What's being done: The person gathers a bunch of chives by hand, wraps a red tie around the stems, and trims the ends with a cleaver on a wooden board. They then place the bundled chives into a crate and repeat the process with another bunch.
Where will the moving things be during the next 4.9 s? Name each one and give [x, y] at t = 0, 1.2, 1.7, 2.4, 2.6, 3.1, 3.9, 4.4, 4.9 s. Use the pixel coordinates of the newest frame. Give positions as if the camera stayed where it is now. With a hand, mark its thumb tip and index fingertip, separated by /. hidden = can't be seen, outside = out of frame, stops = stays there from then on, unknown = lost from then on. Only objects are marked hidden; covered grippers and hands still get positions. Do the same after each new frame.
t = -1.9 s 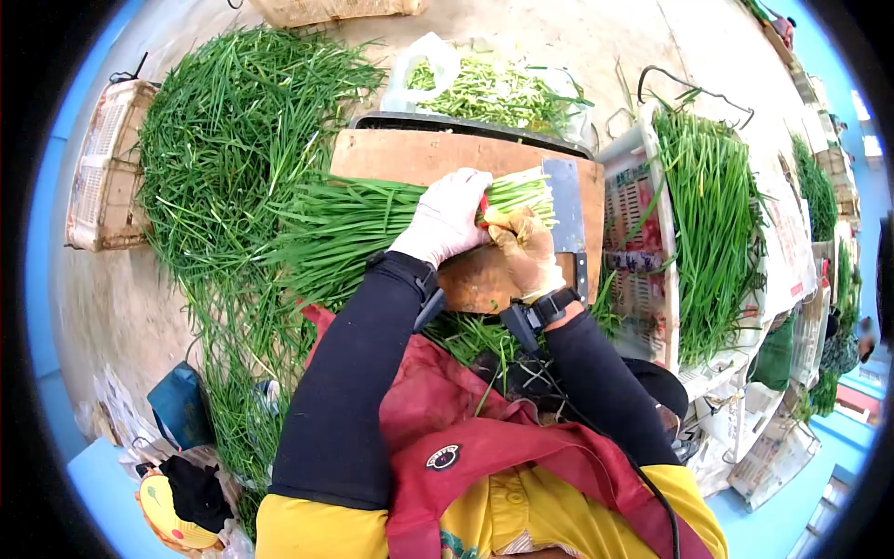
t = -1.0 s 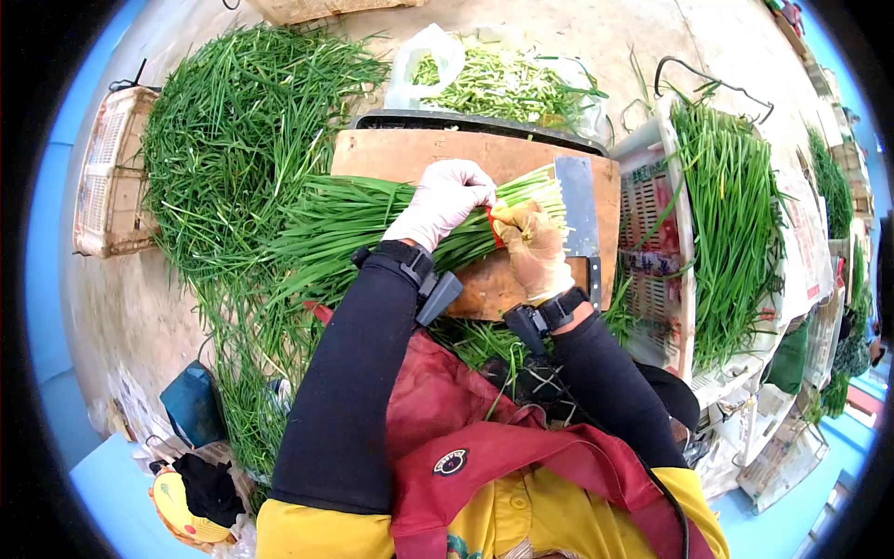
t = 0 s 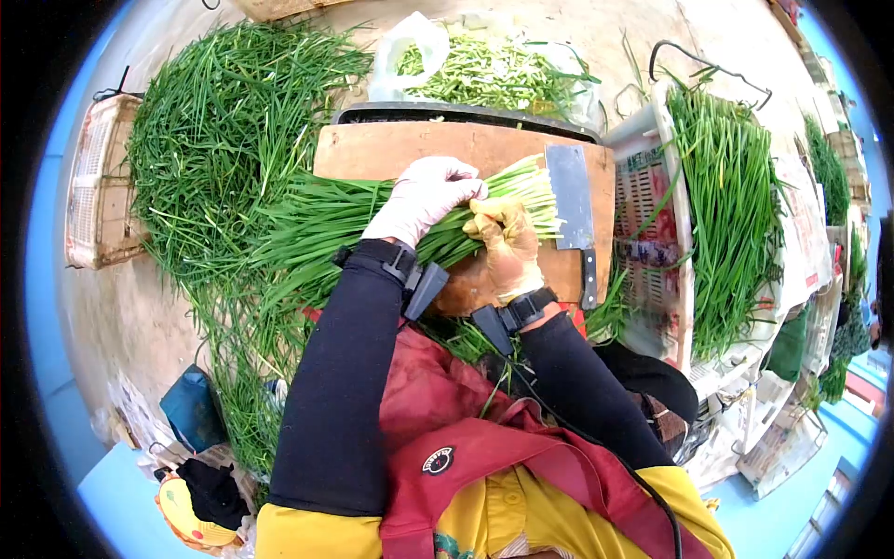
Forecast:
bunch of green chives: [398, 224] [402, 206] [390, 224] [381, 214] [379, 215] [378, 221] [380, 224] [416, 235] [419, 244]
red tie: hidden hidden hidden [488, 226] [485, 219] [487, 229] [481, 221] [488, 230] [465, 235]
left hand: [474, 185]/[475, 186] [508, 182]/[498, 177] [467, 213]/[496, 202] [479, 213]/[481, 211] [476, 196]/[475, 192] [477, 211]/[497, 206] [472, 175]/[464, 161] [452, 267]/[457, 167] [423, 270]/[429, 179]
right hand: [478, 213]/[476, 206] [474, 227]/[472, 216] [477, 237]/[469, 221] [491, 177]/[499, 181] [496, 204]/[491, 198] [516, 205]/[511, 183] [499, 251]/[501, 244] [463, 252]/[462, 257] [580, 255]/[583, 233]

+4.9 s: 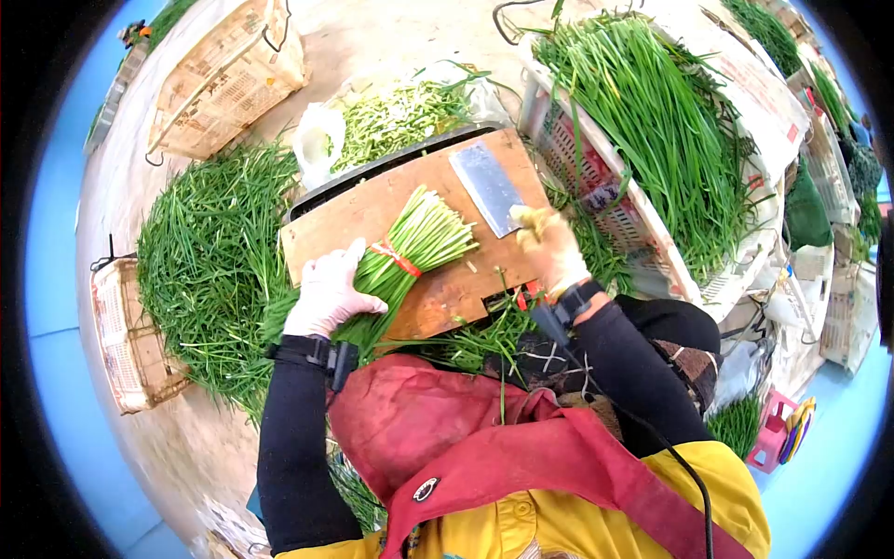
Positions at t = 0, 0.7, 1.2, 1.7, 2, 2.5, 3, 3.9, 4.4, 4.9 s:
bunch of green chives: [370, 286] [361, 277] [364, 274] [368, 273] [362, 285] [356, 286] stops
cleaver with black handle: [493, 198] [500, 202] [500, 202] [500, 202] [495, 200] [495, 200] [474, 225] [476, 222] [466, 226] [446, 214]
left hand: [381, 305]/[358, 234] [438, 262]/[403, 187] [443, 262]/[420, 185] [444, 263]/[416, 193] [454, 267]/[414, 197] [449, 258]/[412, 196] [448, 253]/[413, 212] [449, 254]/[411, 211] [445, 248]/[412, 214] [443, 247]/[411, 212]
right hand: [513, 233]/[508, 213] [454, 252]/[454, 256] [455, 255]/[453, 256] [458, 249]/[454, 244] [527, 227]/[531, 195] [508, 223]/[507, 190] [525, 264]/[495, 201] [522, 260]/[494, 202] [518, 265]/[479, 207] [475, 247]/[461, 216]

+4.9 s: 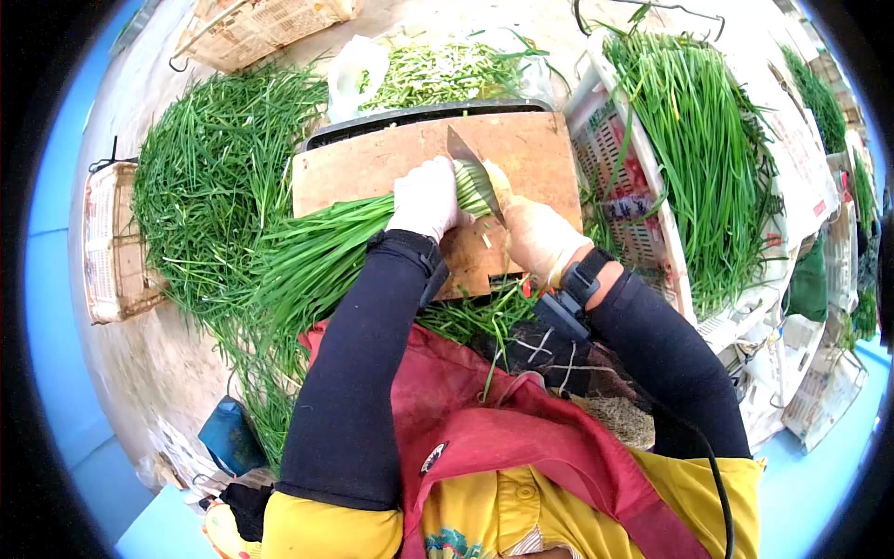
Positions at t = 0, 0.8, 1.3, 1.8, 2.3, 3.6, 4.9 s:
bunch of green chives: [360, 231] [365, 233] [322, 253] [329, 259] [319, 259] [302, 492] [336, 464]
red tie: hidden hidden hidden [342, 219] [339, 220] [309, 472] [365, 443]
cleaver with black handle: [479, 182] [486, 196] [471, 173] [487, 165] [488, 155] [487, 326] [487, 326]
left hand: [465, 214]/[441, 169] [466, 213]/[444, 172] [423, 211]/[395, 175] [345, 252]/[305, 183] [329, 261]/[312, 215] [316, 477]/[257, 441] [352, 476]/[303, 428]
right hand: [502, 223]/[495, 187] [509, 237]/[497, 181] [508, 207]/[488, 164] [535, 139]/[525, 133] [512, 175]/[503, 162] [332, 468]/[296, 455] [422, 406]/[398, 387]

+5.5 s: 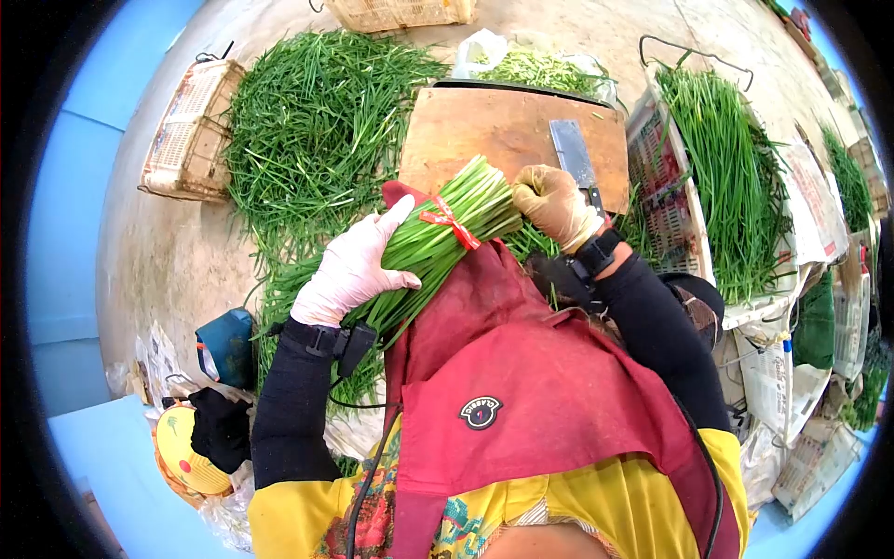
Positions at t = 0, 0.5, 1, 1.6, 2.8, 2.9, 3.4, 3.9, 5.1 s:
bunch of green chives: [412, 252] [411, 250] [413, 259] [443, 212] [408, 272] [407, 289] [437, 292] [438, 302] [446, 293]
red tie: [455, 226] [456, 228] [457, 227] [496, 178] [500, 219] [484, 242] [484, 261] [486, 266] [491, 260]
left hand: [413, 279]/[409, 192] [413, 281]/[409, 192] [418, 291]/[407, 193] [458, 311]/[444, 204] [375, 340]/[358, 212] [382, 336]/[368, 230] [414, 332]/[409, 255] [427, 344]/[413, 253] [427, 337]/[419, 245]
right hand: [516, 188]/[514, 191] [535, 198]/[520, 177] [523, 194]/[518, 188] [533, 210]/[468, 164] [540, 227]/[535, 181] [591, 214]/[566, 182] [533, 247]/[526, 212] [535, 240]/[533, 230] [530, 226]/[523, 206]

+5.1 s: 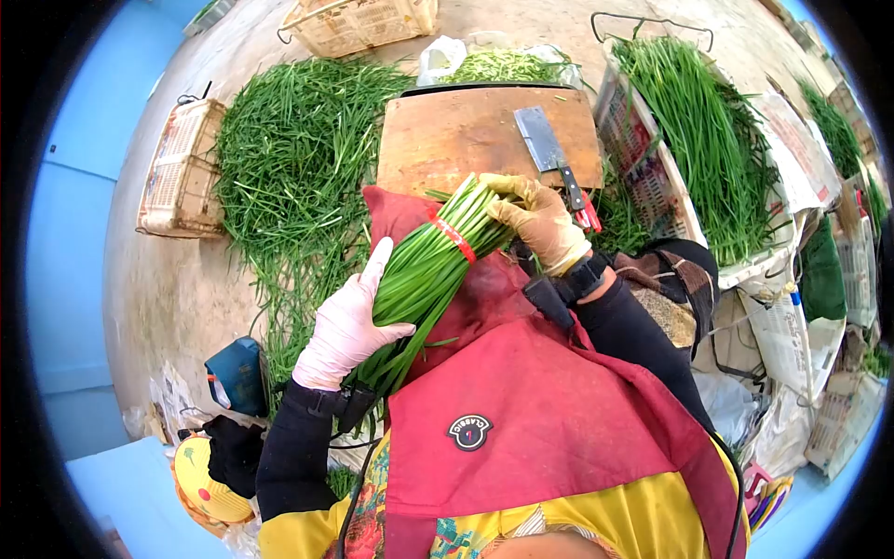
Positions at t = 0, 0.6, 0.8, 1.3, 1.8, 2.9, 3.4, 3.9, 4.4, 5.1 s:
bunch of green chives: [416, 277] [418, 278] [417, 276] [404, 272] [386, 116] [438, 157] [434, 153] [640, 121] [747, 422] hidden
red tie: [455, 239] [456, 239] [456, 237] [449, 228] [449, 90] [466, 141] [458, 136] [684, 103] [774, 472] hidden
cleaver with black handle: [543, 148] [543, 148] [543, 148] [543, 148] [549, 131] [512, 134] [528, 140] [533, 147] [537, 154] [537, 154]
left hand: [406, 324]/[384, 233] [405, 324]/[383, 234] [406, 328]/[382, 233] [390, 310]/[374, 233] [378, 144]/[400, 84] [433, 178]/[436, 122] [432, 166]/[431, 125] [608, 134]/[618, 68] [648, 305]/[702, 257] [619, 249]/[643, 202]
right hand: [489, 201]/[481, 184] [489, 203]/[482, 191] [490, 196]/[483, 190] [550, 153]/[533, 155] [562, 172]/[567, 160] [528, 164]/[521, 143] [541, 152]/[542, 153] [619, 152]/[634, 110] [760, 454]/[758, 447] [705, 412]/[707, 405]

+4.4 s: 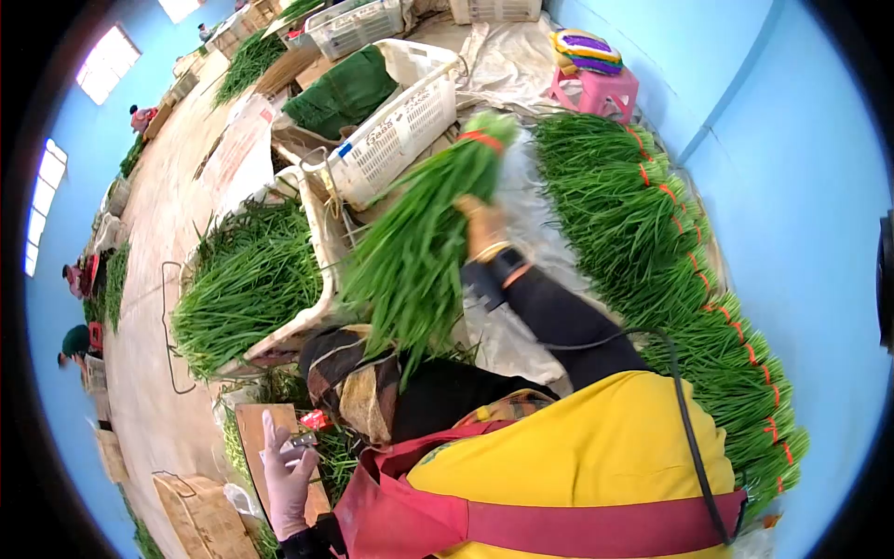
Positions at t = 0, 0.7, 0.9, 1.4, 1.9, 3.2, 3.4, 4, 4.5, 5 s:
cleaver with black handle: [291, 446] [291, 446] [291, 446] [291, 446] [289, 450] [263, 448] stops
red tie: hidden hidden hidden hidden hidden [299, 451] [285, 475] [251, 503] [269, 531] [281, 524]
left hand: [311, 455]/[267, 411] [293, 463]/[263, 441] [295, 482]/[276, 474] [328, 465]/[320, 466] [332, 453]/[309, 455] [324, 469]/[319, 460] [287, 471]/[308, 468] [254, 507]/[251, 487] [259, 516]/[257, 499] [246, 527]/[247, 515]
right hand: [457, 190]/[457, 187] [466, 242]/[461, 240] [382, 242]/[380, 244] [279, 438]/[277, 432] [309, 447]/[291, 433] [304, 448]/[311, 452] [295, 472]/[305, 481] [278, 499]/[254, 512] [280, 519]/[282, 521] [299, 494]/[305, 497]

